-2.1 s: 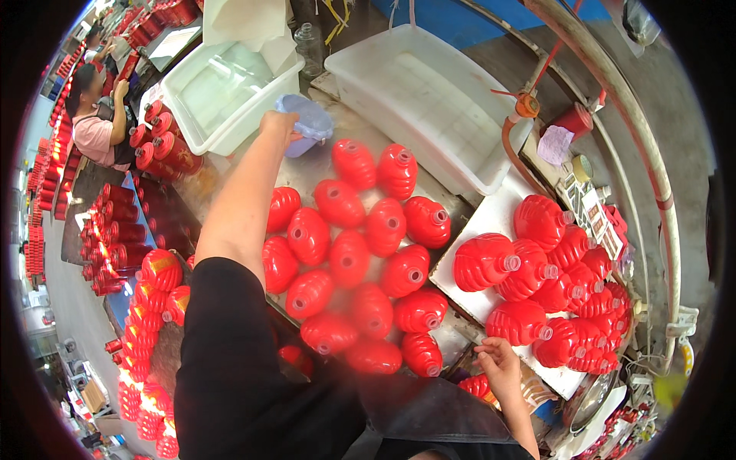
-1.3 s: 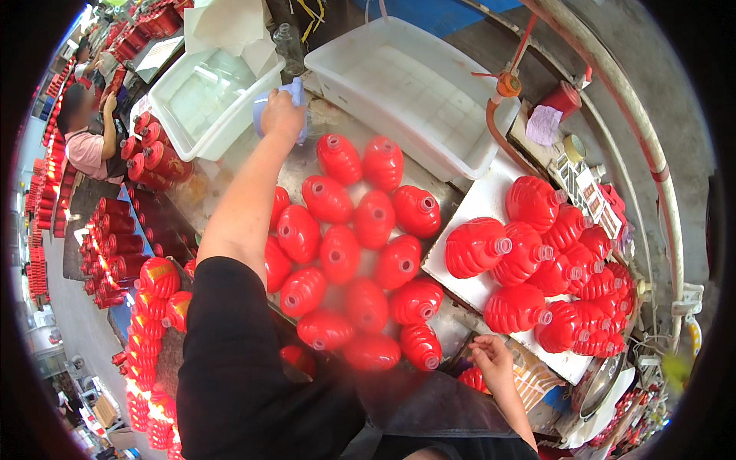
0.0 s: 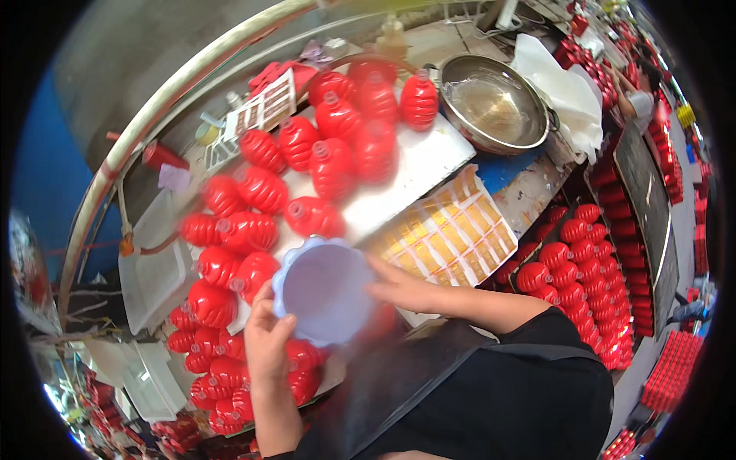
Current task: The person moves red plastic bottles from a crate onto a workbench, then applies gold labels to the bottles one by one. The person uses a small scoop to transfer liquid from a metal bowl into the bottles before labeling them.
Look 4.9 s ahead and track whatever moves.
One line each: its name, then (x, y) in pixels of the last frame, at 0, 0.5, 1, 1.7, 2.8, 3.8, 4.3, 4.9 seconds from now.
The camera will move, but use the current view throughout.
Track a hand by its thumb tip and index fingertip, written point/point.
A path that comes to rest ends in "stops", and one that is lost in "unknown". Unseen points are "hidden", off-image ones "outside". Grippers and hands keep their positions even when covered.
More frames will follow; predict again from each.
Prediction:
light blue scalloped plastic bowl: (325, 292) (458, 237) (527, 202) (531, 212) (476, 88) (491, 90) (480, 88) (486, 94)
brown rubber hose: (345, 60) (345, 60) (345, 60) (326, 73) (354, 67) (389, 63) stops
left hand: (292, 317)/(284, 303) (377, 282)/(370, 265) (402, 91)/(404, 82) (392, 72)/(389, 71) (410, 80)/(418, 59) (133, 247)/(123, 239) (128, 244)/(126, 251) (129, 240)/(127, 254)
right hand: (361, 287)/(352, 260) (492, 236)/(486, 219) (546, 213)/(547, 206) (553, 208)/(549, 197) (501, 81)/(501, 77) (520, 78)/(519, 83) (508, 82)/(511, 85) (512, 90)/(515, 92)

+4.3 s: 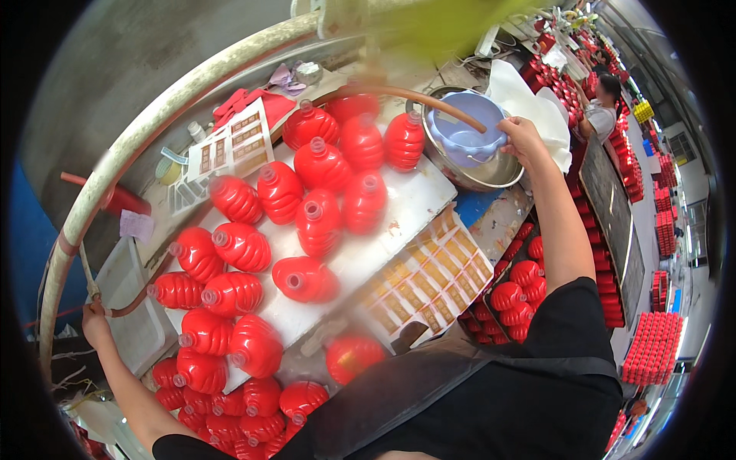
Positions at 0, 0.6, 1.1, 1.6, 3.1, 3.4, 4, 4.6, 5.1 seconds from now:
light blue scalloped plastic bowl: (466, 128) (470, 133) (471, 134) (473, 137) (477, 137) (477, 137) (478, 125) (471, 95) (477, 99)
right hand: (495, 123)/(496, 125) (497, 130)/(500, 131) (500, 133)/(500, 134) (501, 136)/(501, 138) (505, 140)/(504, 142) (505, 140)/(503, 143) (505, 130)/(504, 132) (494, 98)/(493, 101) (499, 99)/(498, 105)

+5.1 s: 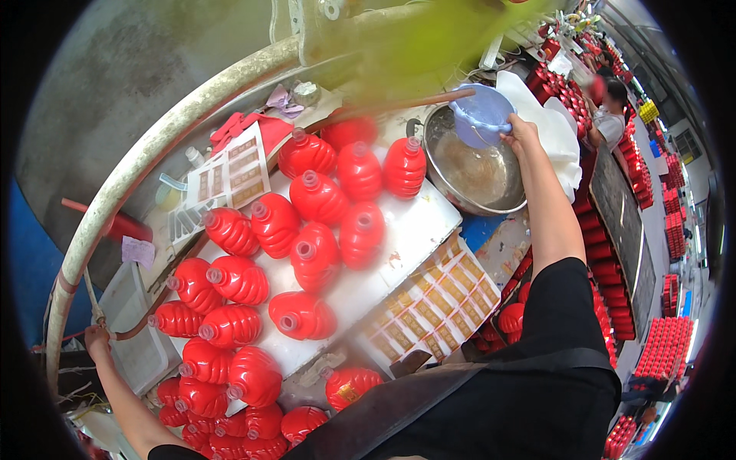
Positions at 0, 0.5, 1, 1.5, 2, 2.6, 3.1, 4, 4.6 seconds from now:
light blue scalloped plastic bowl: (482, 115) (507, 129) (553, 171) (535, 251) (504, 248) (499, 259) (503, 259) (521, 245) (511, 250)
brown rubber hose: (359, 110) (359, 110) (359, 110) (359, 110) (383, 125) (368, 122) (331, 106) (331, 114) (331, 114)
left hand: (99, 326)/(98, 328) (102, 329)/(98, 328) (95, 340)/(87, 338) (171, 328)/(170, 320) (401, 134)/(408, 121) (385, 122)/(383, 115) (387, 97)/(380, 83) (312, 350)/(307, 325) (281, 447)/(268, 432)
right hand: (505, 115)/(504, 121) (531, 134)/(528, 137) (577, 187)/(576, 186) (560, 264)/(557, 263) (528, 258)/(526, 253) (529, 259)/(525, 258) (530, 259)/(526, 259) (536, 243)/(539, 224) (431, 126)/(426, 109)

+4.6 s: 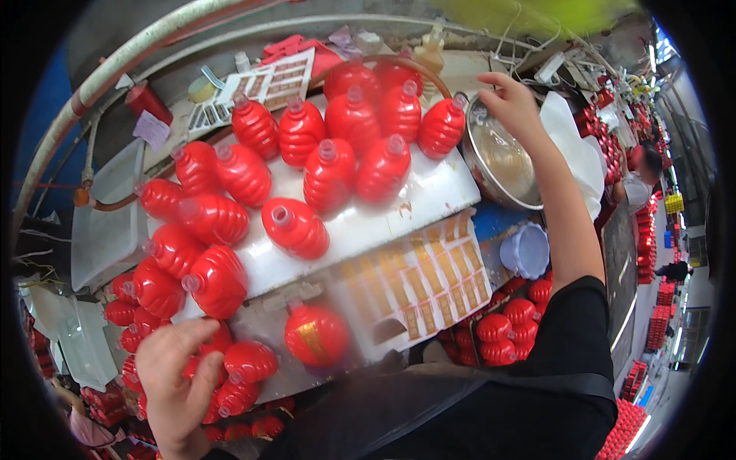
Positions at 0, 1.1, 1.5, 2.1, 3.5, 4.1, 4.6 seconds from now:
brown rubber hose: (385, 59) (386, 59) (430, 83) hidden hidden hidden hidden
dark flat scraper: (389, 330) (389, 330) (389, 330) (389, 330) (386, 325) (374, 336) (319, 353)
left hand: (217, 358)/(208, 330) (218, 325)/(213, 305) (232, 334)/(227, 311) (299, 264)/(305, 238) (295, 335)/(277, 311) (304, 348)/(279, 321) (307, 351)/(288, 322)
right hand: (481, 93)/(479, 79) (433, 59)/(429, 45) (473, 60)/(471, 39) (485, 57)/(495, 25) (397, 324)/(393, 304) (384, 325)/(385, 307) (337, 344)/(329, 345)

